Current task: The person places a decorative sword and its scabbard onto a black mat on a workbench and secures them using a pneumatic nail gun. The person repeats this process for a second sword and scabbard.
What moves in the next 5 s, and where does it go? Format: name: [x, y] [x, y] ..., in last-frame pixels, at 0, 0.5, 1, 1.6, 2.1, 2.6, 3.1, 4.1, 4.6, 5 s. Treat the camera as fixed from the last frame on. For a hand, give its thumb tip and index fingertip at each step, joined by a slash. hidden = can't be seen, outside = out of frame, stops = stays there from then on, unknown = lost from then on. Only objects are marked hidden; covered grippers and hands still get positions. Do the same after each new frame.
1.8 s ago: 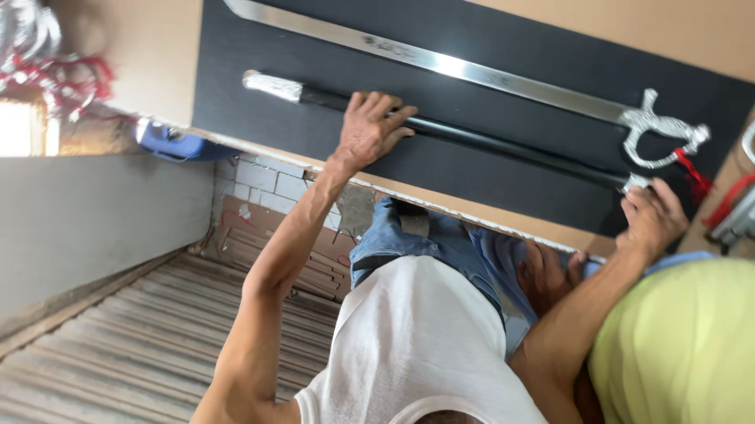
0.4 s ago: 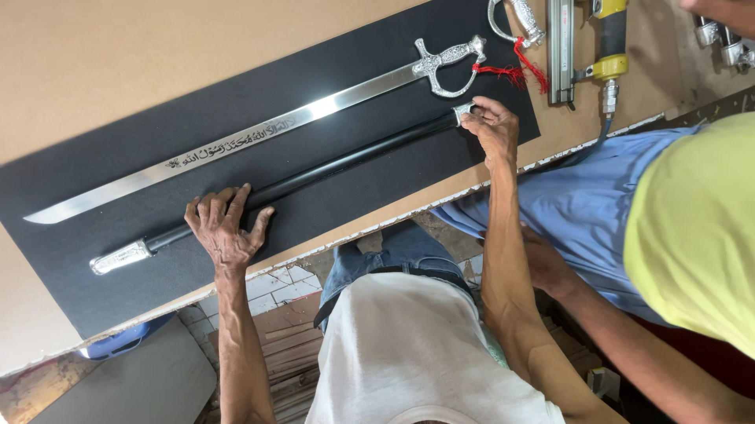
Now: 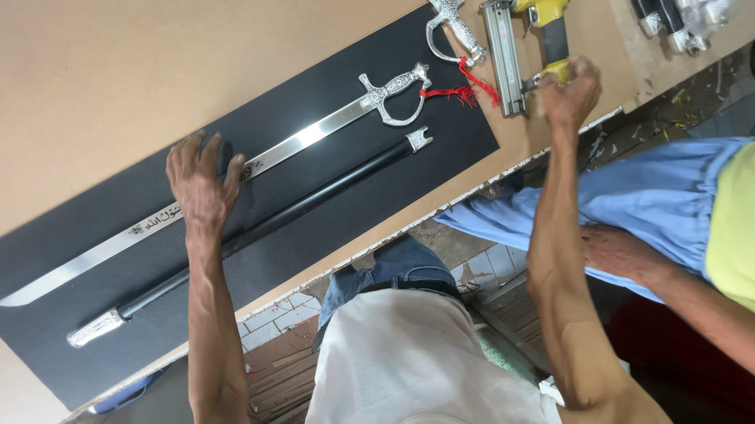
black display board with mounted sword: [242, 200] [251, 164] [248, 160] [292, 153] [297, 147] [302, 149] [309, 144] [362, 138] [340, 150] [320, 145]
black scabbard with silver ends: [260, 230] [267, 201] [270, 192] [299, 181] [301, 172] [312, 175] [313, 170] [334, 181] [320, 187] [327, 171]
yellow pneumatic nail gun: [533, 41] [591, 38] [567, 180] [542, 233] [515, 239] [510, 235] [502, 240] [519, 230] [508, 231] [518, 223]
left hand: [243, 157]/[217, 141] [272, 110]/[243, 79] [279, 102]/[251, 66] [353, 217]/[355, 167] [357, 214]/[359, 158] [362, 219]/[362, 159] [355, 217]/[363, 155] [379, 239]/[372, 170] [378, 233]/[370, 168] [381, 214]/[380, 149]
right hand: [548, 80]/[567, 62] [591, 57]/[604, 40] [555, 193]/[560, 186] [521, 244]/[532, 230] [501, 254]/[511, 231] [498, 253]/[500, 229] [487, 257]/[491, 234] [504, 248]/[498, 226] [502, 237]/[497, 216] [505, 240]/[505, 218]

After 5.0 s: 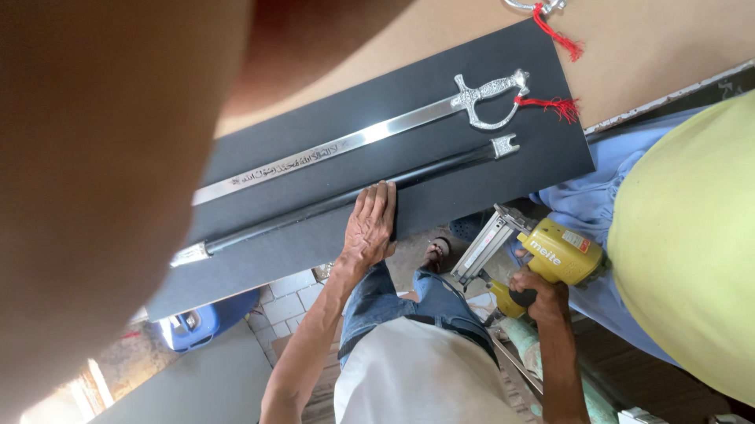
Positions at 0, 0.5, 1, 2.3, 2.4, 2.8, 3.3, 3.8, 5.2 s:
black display board with mounted sword: [336, 177] [344, 169] [338, 171] [357, 177] [356, 177] [356, 175] [357, 173] [359, 166] [391, 166]
black scabbard with silver ends: [342, 200] [345, 194] [332, 195] [347, 174] [347, 174] [351, 173] [356, 168] [358, 162] [376, 161]
yellow pneumatic nail gun: [533, 259] [531, 256] [541, 256] [468, 223] [467, 221] [467, 227] [445, 231] [398, 253] [520, 183]
left hand: [390, 242]/[388, 182] [388, 235]/[390, 179] [382, 245]/[380, 176] [371, 227]/[376, 155] [372, 228]/[376, 155] [374, 229]/[378, 155] [383, 228]/[380, 151] [386, 221]/[384, 147] [393, 219]/[396, 144]
right hand: [520, 276]/[521, 253] [516, 274]/[518, 250] [529, 278]/[528, 253] [465, 233]/[460, 208] [464, 232]/[461, 209] [466, 232]/[463, 212] [442, 238]/[440, 217] [410, 256]/[415, 256] [522, 192]/[520, 168]

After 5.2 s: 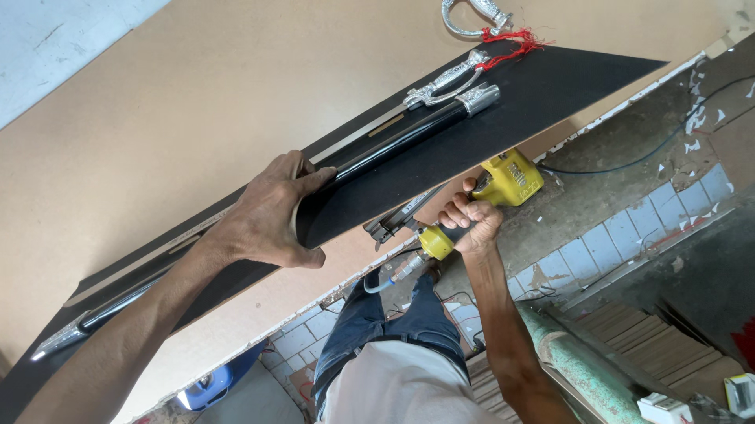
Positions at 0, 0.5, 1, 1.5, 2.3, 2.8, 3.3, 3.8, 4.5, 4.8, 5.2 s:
black display board with mounted sword: [313, 203] [311, 209] [306, 178] [276, 149] [220, 126] [217, 130] [198, 130] [159, 143] [156, 152] [202, 145] [251, 175]
black scabbard with silver ends: [295, 198] [292, 203] [309, 207] [285, 176] [214, 108] [222, 113] [202, 116] [162, 137] [160, 142] [209, 142] [270, 181]
yellow pneumatic nail gun: [470, 203] [469, 205] [495, 275] [359, 308] [259, 223] [253, 219] [238, 219] [173, 275] [155, 303] [212, 271] [426, 264]
left hand: [313, 262]/[321, 175] [310, 265]/[319, 175] [369, 252]/[343, 188] [201, 273]/[179, 230] [95, 240]/[98, 177] [99, 243]/[109, 178] [99, 245]/[113, 179] [106, 247]/[105, 180] [101, 258]/[102, 185] [128, 261]/[123, 186] [199, 284]/[181, 224]
right hand: [473, 213]/[469, 187] [474, 212]/[471, 190] [525, 273]/[527, 255] [443, 303]/[447, 286] [294, 238]/[289, 218] [288, 228]/[281, 205] [291, 228]/[285, 207] [209, 268]/[217, 269] [190, 282]/[198, 281] [241, 271]/[232, 253] [459, 264]/[466, 250]

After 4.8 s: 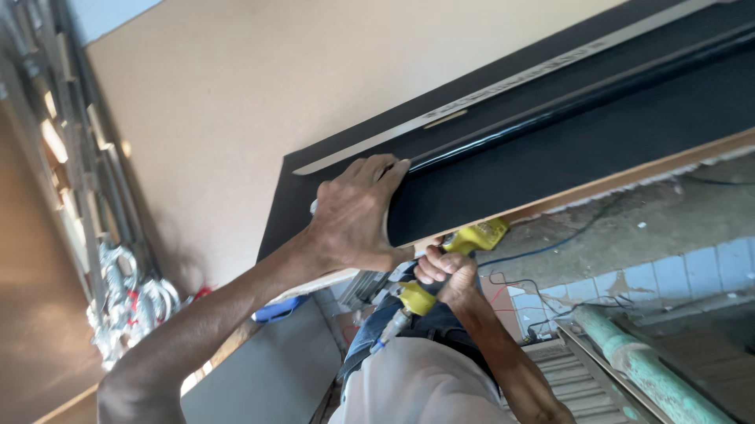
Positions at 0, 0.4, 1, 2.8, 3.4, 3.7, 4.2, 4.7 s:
black display board with mounted sword: [537, 118] [501, 158] [493, 143] [685, 205] outside outside outside outside
black scabbard with silver ends: [554, 114] [524, 167] [503, 182] [686, 248] outside outside outside outside
yellow pneumatic nail gun: [431, 265] outside outside outside hidden hidden hidden hidden
left hand: [400, 251]/[396, 163] [423, 279]/[422, 210] [493, 80]/[464, 49] [497, 218]/[484, 215] [551, 214]/[543, 207] [547, 214]/[540, 212] [573, 210]/[562, 212] [558, 249]/[546, 247]
right hand: [451, 267]/[441, 245] [712, 276]/[713, 261] outside outside outside outside outside outside

